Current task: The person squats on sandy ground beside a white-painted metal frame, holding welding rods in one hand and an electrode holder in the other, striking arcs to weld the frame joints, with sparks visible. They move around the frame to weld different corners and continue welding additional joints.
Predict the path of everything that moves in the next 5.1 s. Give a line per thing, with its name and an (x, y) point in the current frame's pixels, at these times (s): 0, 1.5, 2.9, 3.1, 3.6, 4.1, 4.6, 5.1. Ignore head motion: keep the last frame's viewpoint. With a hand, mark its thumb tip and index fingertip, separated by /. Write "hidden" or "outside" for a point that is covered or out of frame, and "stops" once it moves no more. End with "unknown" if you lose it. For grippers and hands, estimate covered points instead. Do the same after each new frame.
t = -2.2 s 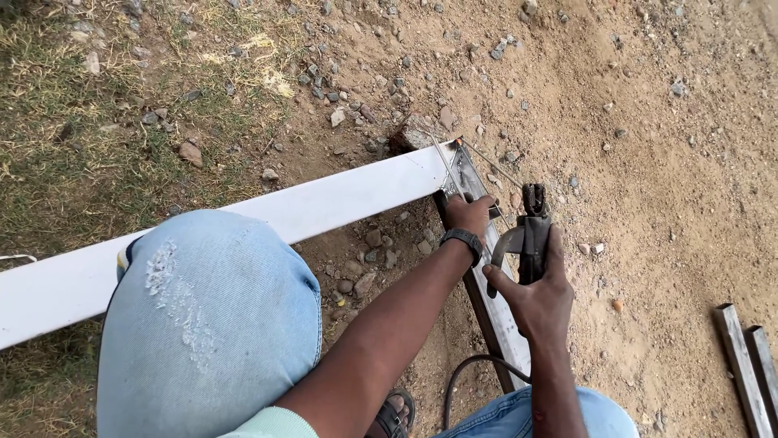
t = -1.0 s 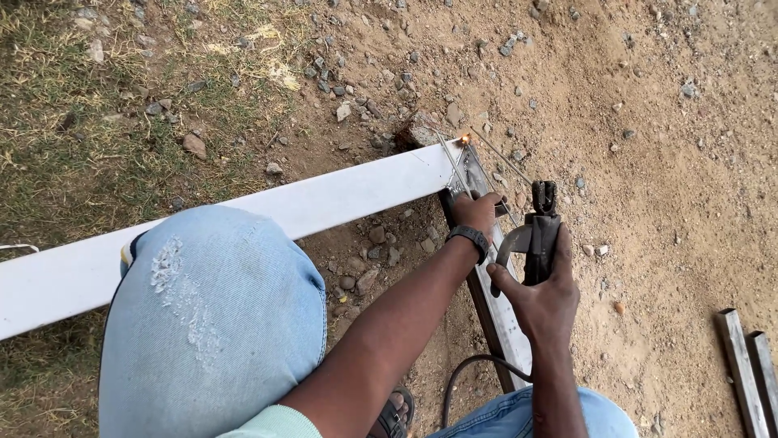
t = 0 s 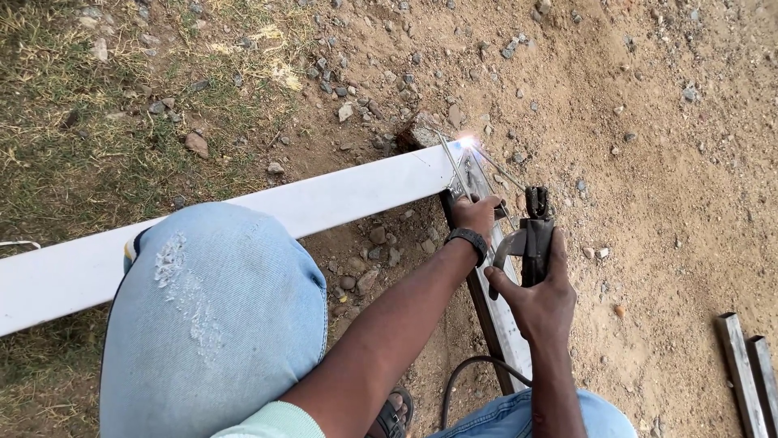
bunch of thin welding rods: (470, 201) (462, 203) (461, 211) stops
left hand: (497, 196)/(485, 200) (489, 201)/(474, 204) (483, 217)/(472, 217) stops

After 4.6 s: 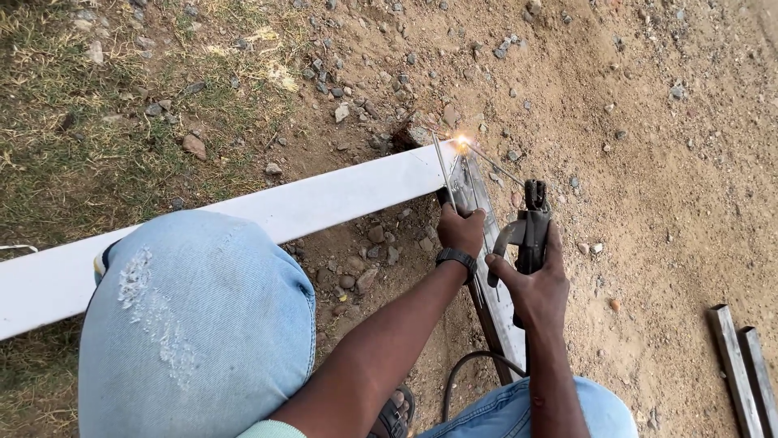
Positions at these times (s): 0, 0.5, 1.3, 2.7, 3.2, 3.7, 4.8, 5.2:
bunch of thin welding rods: (455, 209) (455, 207) (453, 206) (446, 198) (418, 179) (414, 175) (438, 193) (425, 180)
left hand: (480, 210)/(466, 213) (480, 211)/(468, 212) (478, 210)/(464, 211) (466, 196)/(456, 199) (431, 167)/(424, 172) (429, 162)/(421, 165) (456, 195)/(447, 194) (440, 175)/(435, 179)

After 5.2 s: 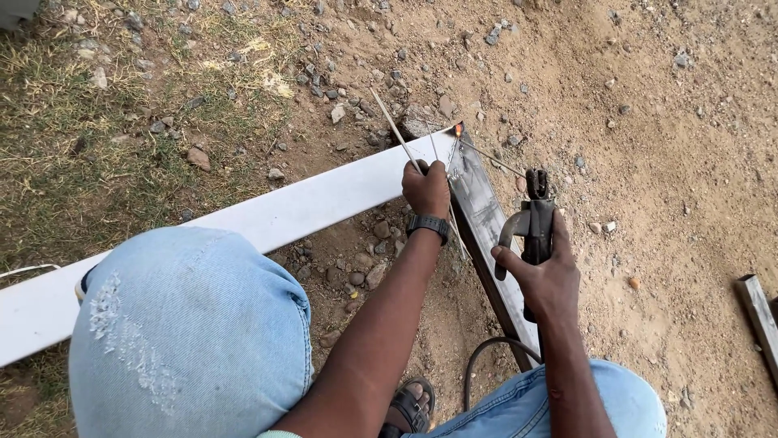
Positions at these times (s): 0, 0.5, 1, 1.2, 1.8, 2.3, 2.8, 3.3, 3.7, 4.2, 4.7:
left hand: (437, 167)/(431, 171) (428, 166)/(422, 170) (423, 160)/(418, 164) (424, 163)/(417, 164) (428, 165)/(423, 168) stops

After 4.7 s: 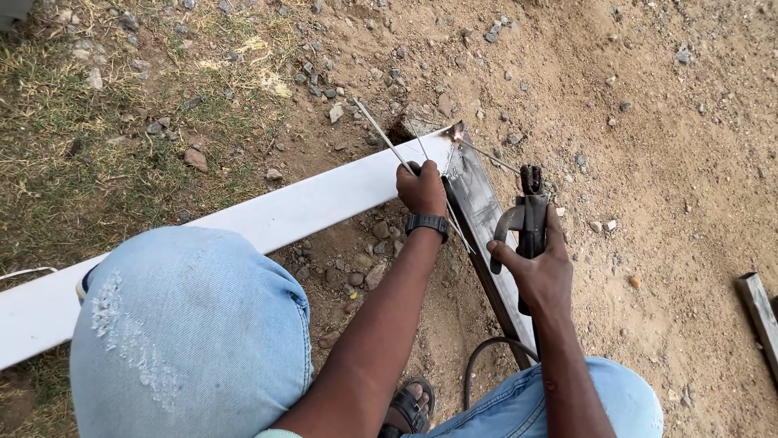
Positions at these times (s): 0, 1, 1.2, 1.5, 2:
black electrode holder with electrode: (532, 221) (532, 216) (530, 217) (529, 217) (551, 213)
bunch of thin welding rods: (415, 175) (414, 174) (415, 174) (416, 173) (444, 178)
left hand: (428, 169)/(422, 171) (427, 168)/(422, 169) (428, 168)/(423, 170) (431, 168)/(425, 169) (461, 173)/(457, 168)
right hand: (491, 251)/(551, 209) (489, 244)/(553, 205) (488, 246)/(551, 205) (486, 246)/(550, 206) (504, 240)/(574, 205)

